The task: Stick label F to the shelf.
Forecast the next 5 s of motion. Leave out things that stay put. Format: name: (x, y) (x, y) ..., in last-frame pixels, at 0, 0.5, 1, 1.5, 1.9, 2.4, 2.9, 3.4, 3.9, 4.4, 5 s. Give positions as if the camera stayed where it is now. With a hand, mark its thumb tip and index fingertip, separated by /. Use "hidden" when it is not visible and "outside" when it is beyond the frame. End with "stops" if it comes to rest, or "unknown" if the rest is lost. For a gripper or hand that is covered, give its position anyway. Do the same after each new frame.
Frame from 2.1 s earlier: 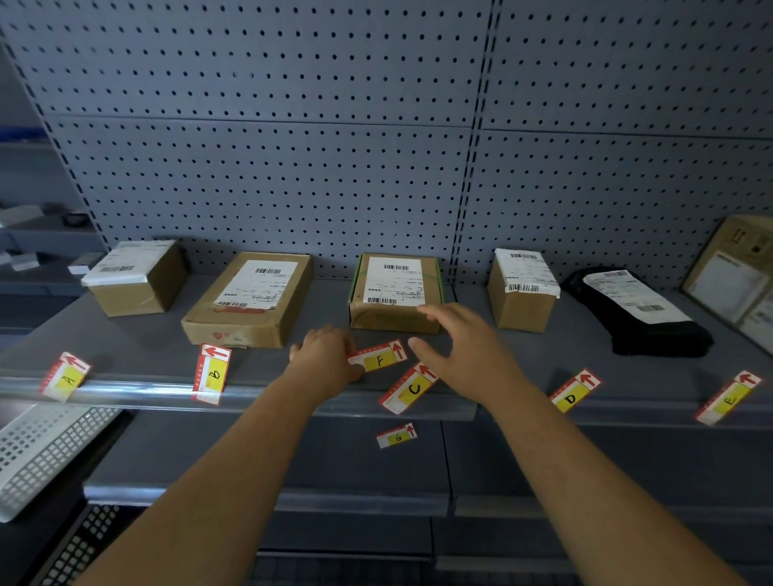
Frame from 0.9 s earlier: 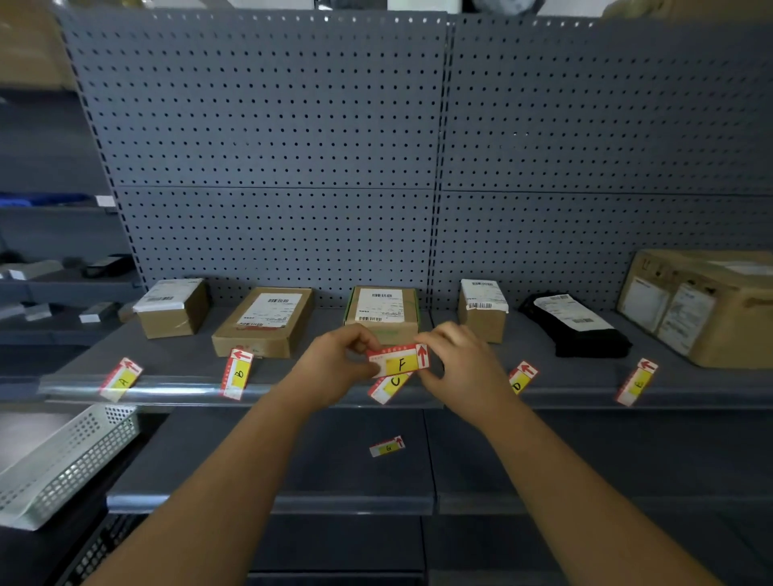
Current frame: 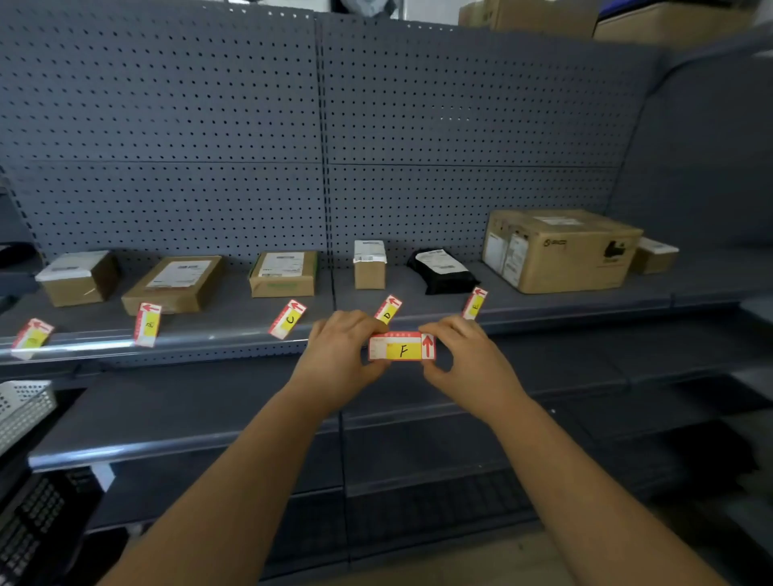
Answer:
red and yellow label F: (402, 347) (570, 333) (592, 330) (598, 300) (595, 289) (598, 298) (595, 295) (597, 288) stops
left hand: (385, 358)/(386, 332) (559, 346)/(558, 322) (584, 339)/(582, 317) (591, 306)/(589, 292) (592, 296)/(590, 282) (602, 304)/(595, 292) (592, 305)/(586, 291) (580, 319)/(570, 306) (572, 319)/(565, 306) stops
right hand: (425, 361)/(420, 328) (599, 342)/(589, 312) (616, 337)/(607, 313) (617, 303)/(609, 286) (614, 290)/(605, 276) (618, 298)/(607, 283) (615, 288)/(604, 279) (616, 280)/(605, 273) stops

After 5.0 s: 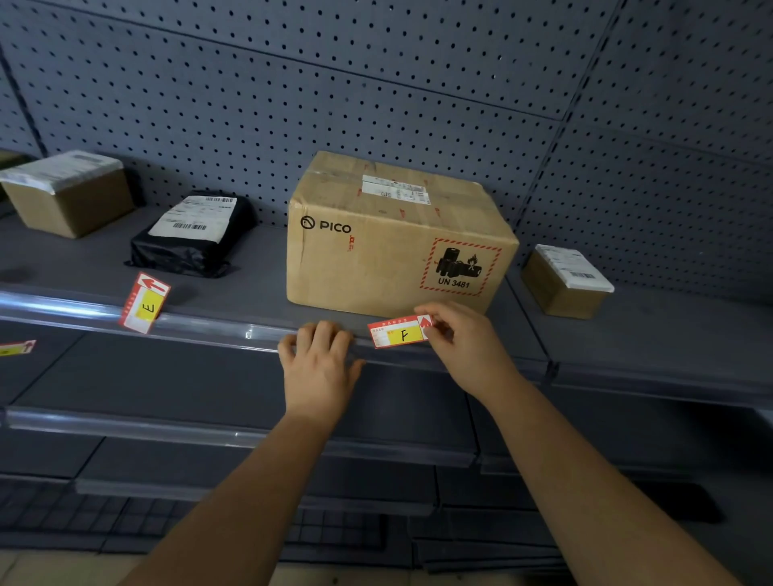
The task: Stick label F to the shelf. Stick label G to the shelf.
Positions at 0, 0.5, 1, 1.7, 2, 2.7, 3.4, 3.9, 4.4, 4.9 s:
red and yellow label F: (401, 332) (387, 327) (381, 339) (375, 343) stops
left hand: (354, 364)/(342, 344) (364, 364)/(348, 345) (356, 365)/(345, 340) (323, 392)/(323, 359) (264, 507)/(269, 437) outside outside outside outside outside
right hand: (428, 327)/(415, 307) (414, 318)/(400, 302) (402, 323)/(382, 302) (369, 393)/(378, 357) (324, 500)/(344, 436) outside outside outside outside outside

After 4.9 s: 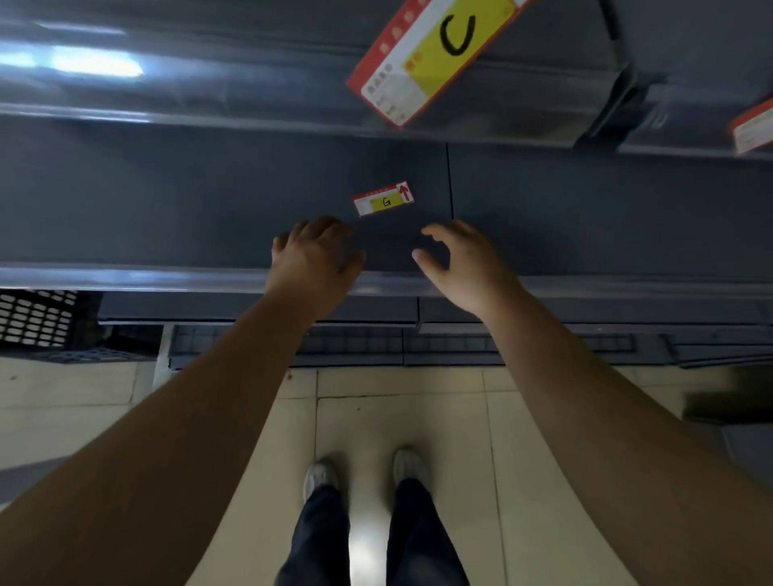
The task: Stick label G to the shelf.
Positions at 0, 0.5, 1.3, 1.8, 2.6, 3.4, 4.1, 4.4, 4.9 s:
red and yellow label G: (383, 199) (381, 198) (375, 240) (375, 244) (382, 259) hidden hidden hidden outside
left hand: (357, 251)/(348, 229) (356, 243)/(347, 219) (357, 251)/(347, 221) (356, 254)/(348, 217) (342, 280)/(346, 240) unknown
right hand: (417, 250)/(424, 226) (393, 222)/(406, 191) (395, 247)/(395, 221) (399, 244)/(400, 234) (419, 259)/(418, 233) unknown

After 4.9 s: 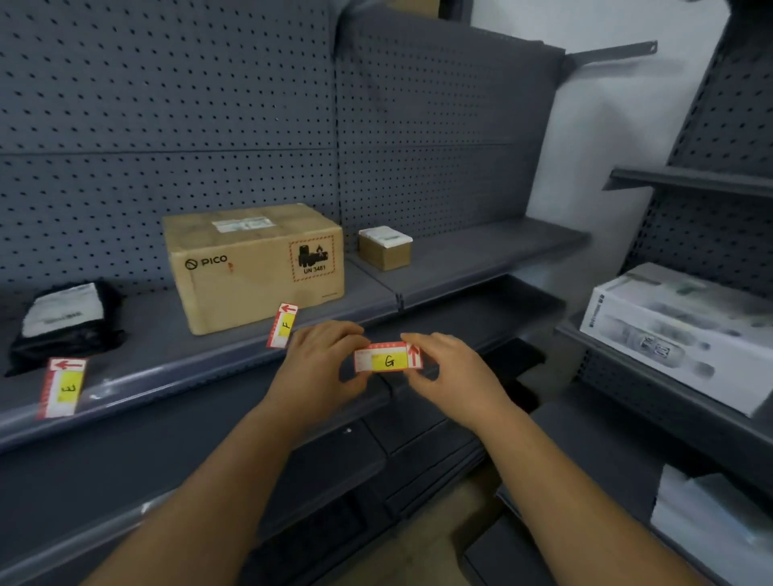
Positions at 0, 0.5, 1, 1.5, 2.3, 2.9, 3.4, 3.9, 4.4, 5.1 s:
red and yellow label G: (388, 358) (391, 341) (357, 322) (371, 305) (428, 281) (434, 276) (435, 275) (437, 277) (426, 280) (429, 282)
left hand: (366, 373)/(370, 340) (380, 354)/(377, 327) (346, 331)/(341, 309) (367, 313)/(359, 293) (424, 296)/(414, 281) (429, 300)/(418, 289) (427, 300)/(416, 293) (425, 301)/(415, 295) (430, 293)/(419, 287) (430, 292)/(419, 282)
right hand: (407, 370)/(402, 330) (414, 348)/(404, 316) (376, 326)/(364, 298) (392, 305)/(380, 279) (448, 267)/(437, 255) (452, 262)/(442, 256) (455, 261)/(445, 254) (455, 263)/(446, 255) (441, 265)/(432, 259) (447, 278)/(440, 266)

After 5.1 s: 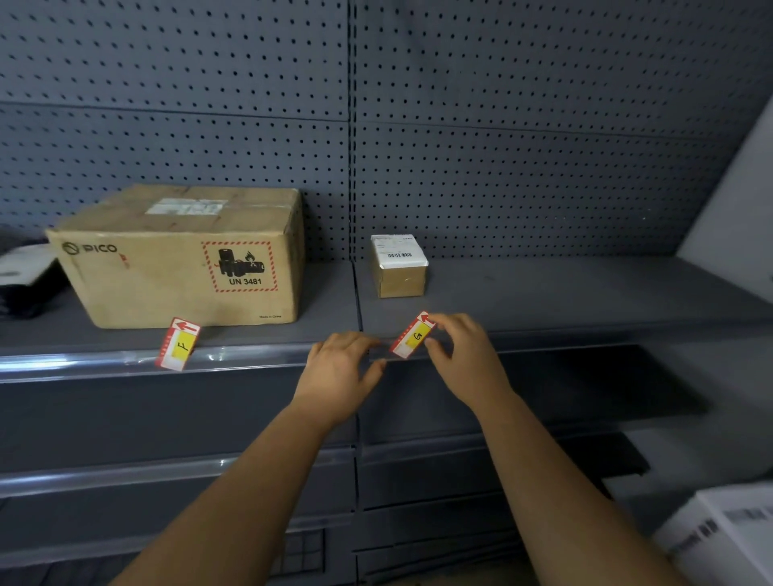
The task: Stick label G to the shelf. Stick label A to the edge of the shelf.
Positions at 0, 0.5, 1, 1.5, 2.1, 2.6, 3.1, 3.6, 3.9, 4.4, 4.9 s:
left hand: (382, 357)/(378, 336) (258, 416)/(257, 379) outside outside outside outside outside outside outside outside outside
right hand: (429, 340)/(428, 317) (305, 420)/(327, 382) outside outside outside outside outside outside outside outside outside

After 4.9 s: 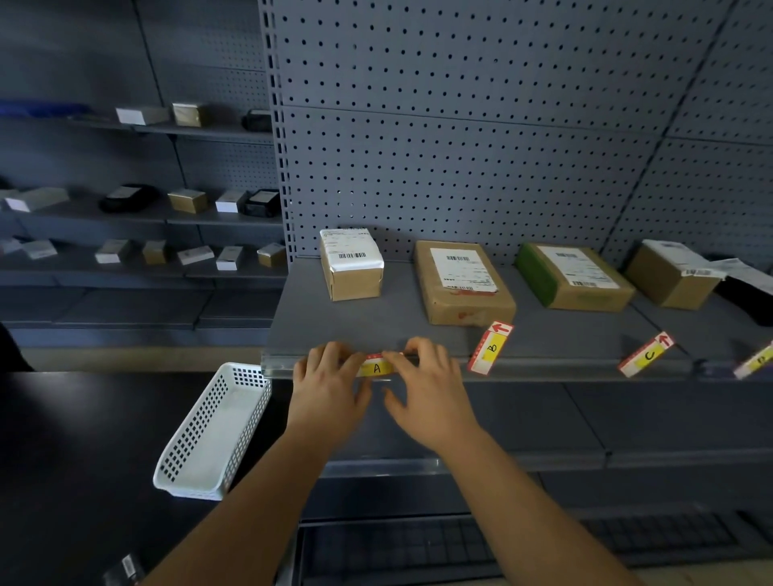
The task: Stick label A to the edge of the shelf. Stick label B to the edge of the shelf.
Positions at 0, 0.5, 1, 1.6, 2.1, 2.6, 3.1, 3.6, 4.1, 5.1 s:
red and yellow label B: (490, 348) (490, 348) (490, 348) (490, 348) (490, 348) (490, 348) (490, 348) (493, 347) (507, 363) (505, 366)
left hand: (365, 383)/(361, 362) (366, 382)/(364, 361) (364, 380)/(357, 362) (364, 383)/(361, 362) (360, 386)/(357, 361) (359, 389)/(360, 360) (371, 383)/(372, 353) (461, 382)/(455, 360) (490, 382)/(483, 360) (499, 380)/(492, 361)
right hand: (385, 389)/(386, 355) (387, 388)/(393, 357) (389, 388)/(393, 355) (392, 392)/(395, 360) (391, 392)/(394, 356) (377, 393)/(384, 355) (411, 387)/(415, 351) (506, 356)/(505, 313) (537, 374)/(537, 348) (529, 392)/(528, 361)

